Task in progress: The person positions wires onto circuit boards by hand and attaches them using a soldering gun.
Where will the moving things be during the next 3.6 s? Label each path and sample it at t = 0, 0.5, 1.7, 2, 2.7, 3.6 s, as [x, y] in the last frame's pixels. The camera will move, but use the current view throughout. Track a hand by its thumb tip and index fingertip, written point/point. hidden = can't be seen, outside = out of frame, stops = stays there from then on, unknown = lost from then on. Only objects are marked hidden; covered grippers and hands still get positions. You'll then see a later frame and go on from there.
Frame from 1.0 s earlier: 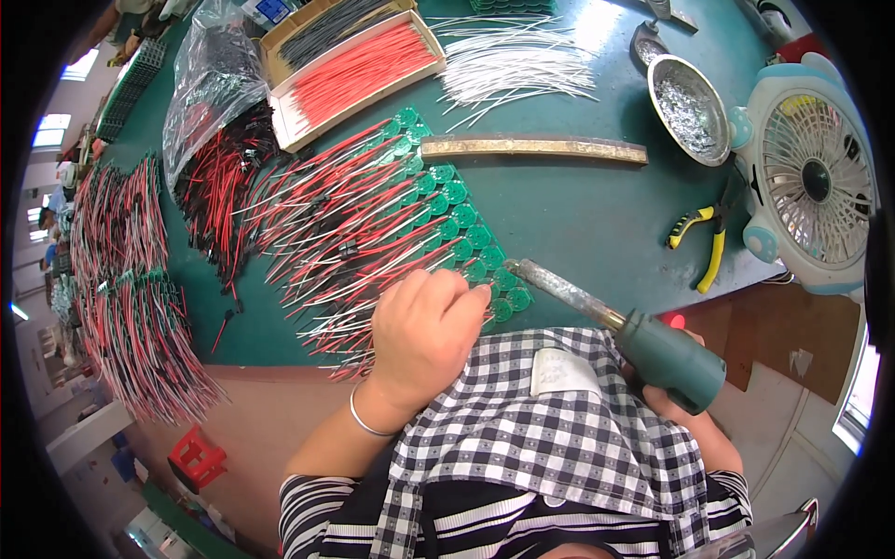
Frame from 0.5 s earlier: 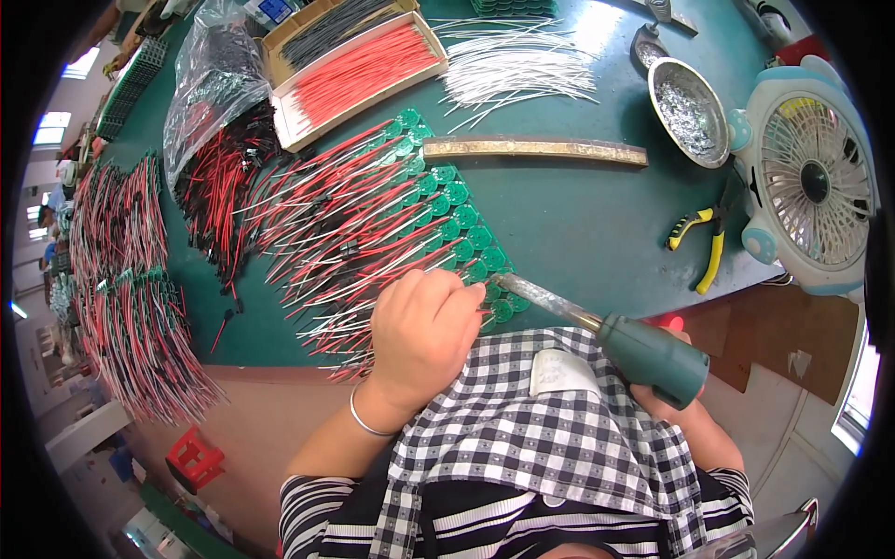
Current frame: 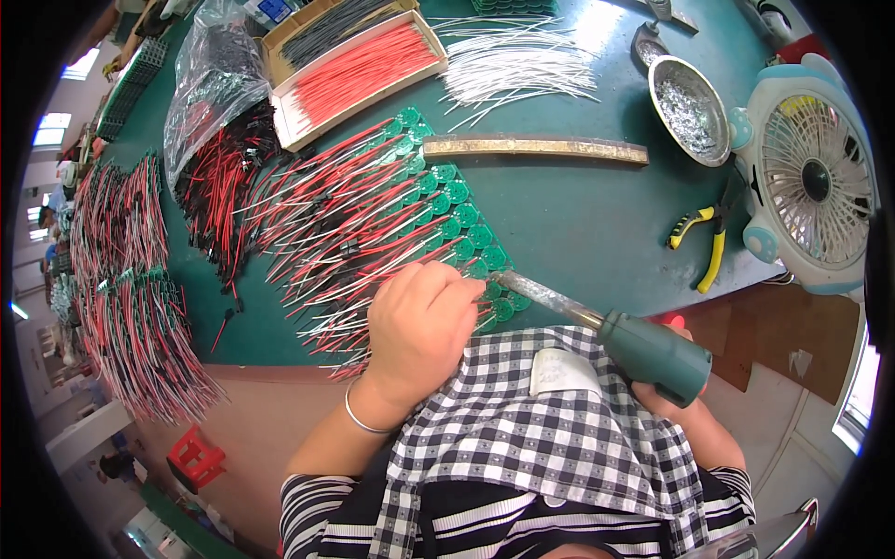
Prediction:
green soldering gun: [629, 341] [682, 303] [638, 323] [640, 323] [714, 298] [651, 356]
right hand: [622, 379]/[617, 353] [651, 364]/[638, 320] [641, 370]/[623, 329] [640, 371]/[627, 322] [719, 276]/[719, 249] [630, 382]/[632, 355]

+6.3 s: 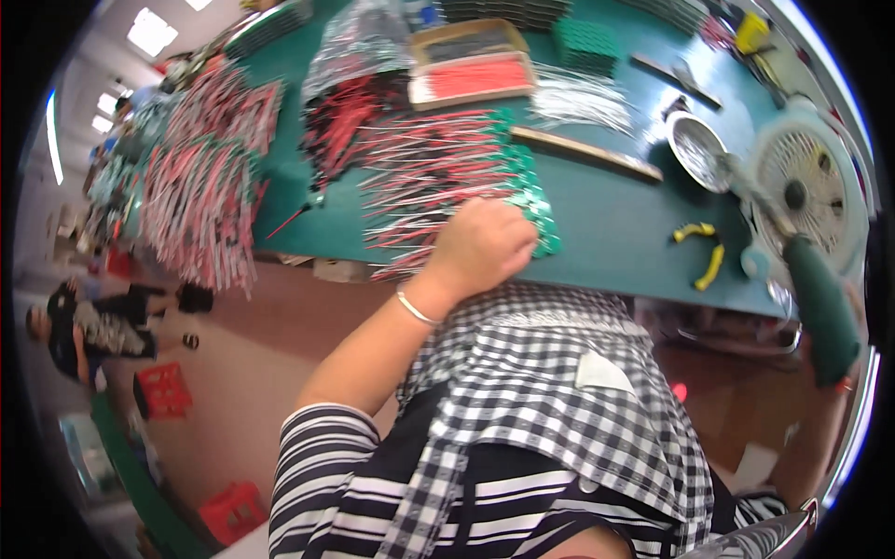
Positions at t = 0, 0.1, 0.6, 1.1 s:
green soldering gun: [808, 268] [771, 300] [741, 289] [664, 343]
right hand: [809, 318]/[823, 281] [781, 340]/[790, 297] [725, 329]/[730, 294] [642, 360]/[641, 334]

